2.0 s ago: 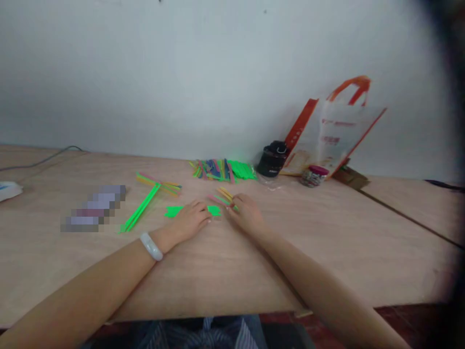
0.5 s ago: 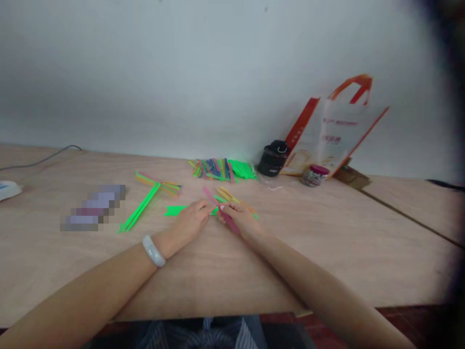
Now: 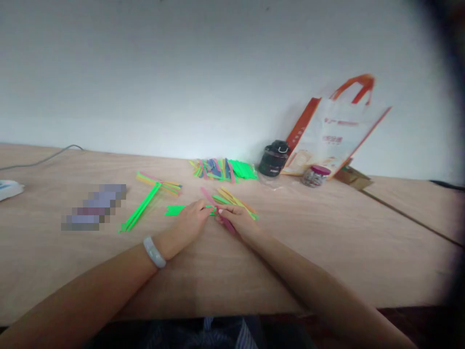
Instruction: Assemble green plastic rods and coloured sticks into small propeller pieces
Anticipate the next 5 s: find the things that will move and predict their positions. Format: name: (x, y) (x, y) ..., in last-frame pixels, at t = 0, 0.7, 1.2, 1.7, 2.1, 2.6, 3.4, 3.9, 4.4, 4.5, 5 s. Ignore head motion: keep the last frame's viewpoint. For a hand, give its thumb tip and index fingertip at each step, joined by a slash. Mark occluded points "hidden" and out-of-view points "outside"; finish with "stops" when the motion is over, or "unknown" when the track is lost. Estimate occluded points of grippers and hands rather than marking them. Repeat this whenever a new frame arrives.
pink propeller blade: (219, 210) (217, 208) (218, 206) (217, 208) (216, 209) (216, 210) (178, 177) (153, 180) (159, 182) (157, 183) hidden
green plastic rod: (189, 216) (189, 217) (189, 216) (187, 218) (184, 219) (184, 219) hidden hidden (147, 217) stops
left hand: (208, 213)/(211, 214) (207, 211)/(210, 214) (207, 210)/(213, 209) (207, 210)/(212, 211) (206, 212)/(210, 213) (205, 214)/(207, 214) (181, 194)/(185, 190) (156, 189)/(156, 185) (155, 190)/(156, 187) (156, 190)/(157, 187) (154, 196)/(152, 194)
right hand: (218, 210)/(213, 209) (217, 212)/(211, 206) (218, 209)/(212, 204) (217, 210)/(212, 205) (216, 210)/(212, 208) (214, 211)/(210, 211) (220, 205)/(214, 199) (227, 200)/(221, 200) (236, 205)/(233, 204) (234, 205)/(232, 205) (232, 207)/(232, 206)

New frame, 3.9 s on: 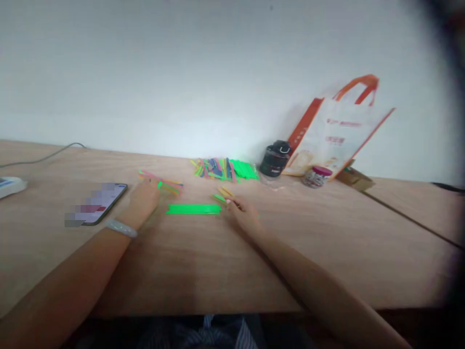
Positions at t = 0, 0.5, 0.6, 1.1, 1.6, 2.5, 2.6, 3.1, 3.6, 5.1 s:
pink propeller blade: (155, 178) (161, 180) (158, 181) hidden hidden (144, 193) stops
green plastic rod: hidden (148, 215) (146, 213) (147, 215) (144, 216) (139, 218) stops
orange propeller blade: (235, 199) (235, 199) (235, 199) (235, 199) (235, 199) (238, 200) (238, 200) (237, 201) (229, 202) (216, 211)
left hand: (157, 188)/(157, 184) (156, 189)/(157, 185) (158, 189)/(158, 185) (155, 194)/(153, 192) (156, 192)/(154, 190) (204, 216)/(203, 214) (208, 220)/(207, 220) (208, 219)/(207, 218) (210, 219)/(209, 219) (206, 211)/(210, 215)
right hand: (228, 200)/(222, 199) (236, 204)/(234, 203) (234, 205)/(233, 204) (233, 207)/(233, 206) (231, 208)/(232, 207) (241, 202)/(239, 201) (242, 202)/(240, 202) (244, 202)/(242, 201) (230, 202)/(224, 198) (217, 216)/(206, 211)

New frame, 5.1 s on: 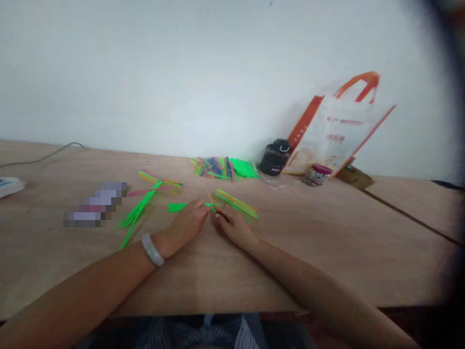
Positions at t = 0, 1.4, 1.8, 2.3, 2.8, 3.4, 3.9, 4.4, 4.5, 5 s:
orange propeller blade: (217, 210) (217, 208) (157, 178) (154, 185) (156, 180) stops
green plastic rod: (189, 213) (191, 217) (146, 203) (140, 214) (146, 208) stops
left hand: (206, 211)/(210, 215) (210, 214)/(212, 212) (158, 182)/(159, 177) (151, 195)/(150, 193) (157, 192)/(156, 188) (159, 190)/(158, 184) (155, 193)/(154, 188) (166, 185)/(160, 183) (182, 193)/(180, 191) (206, 217)/(205, 216)
right hand: (217, 215)/(207, 210) (217, 211)/(207, 205) (221, 205)/(215, 197) (223, 205)/(217, 201) (224, 204)/(218, 202) (224, 203)/(219, 202) (232, 198)/(228, 197) (240, 198)/(236, 198) (238, 202)/(235, 203) (233, 209)/(232, 207)

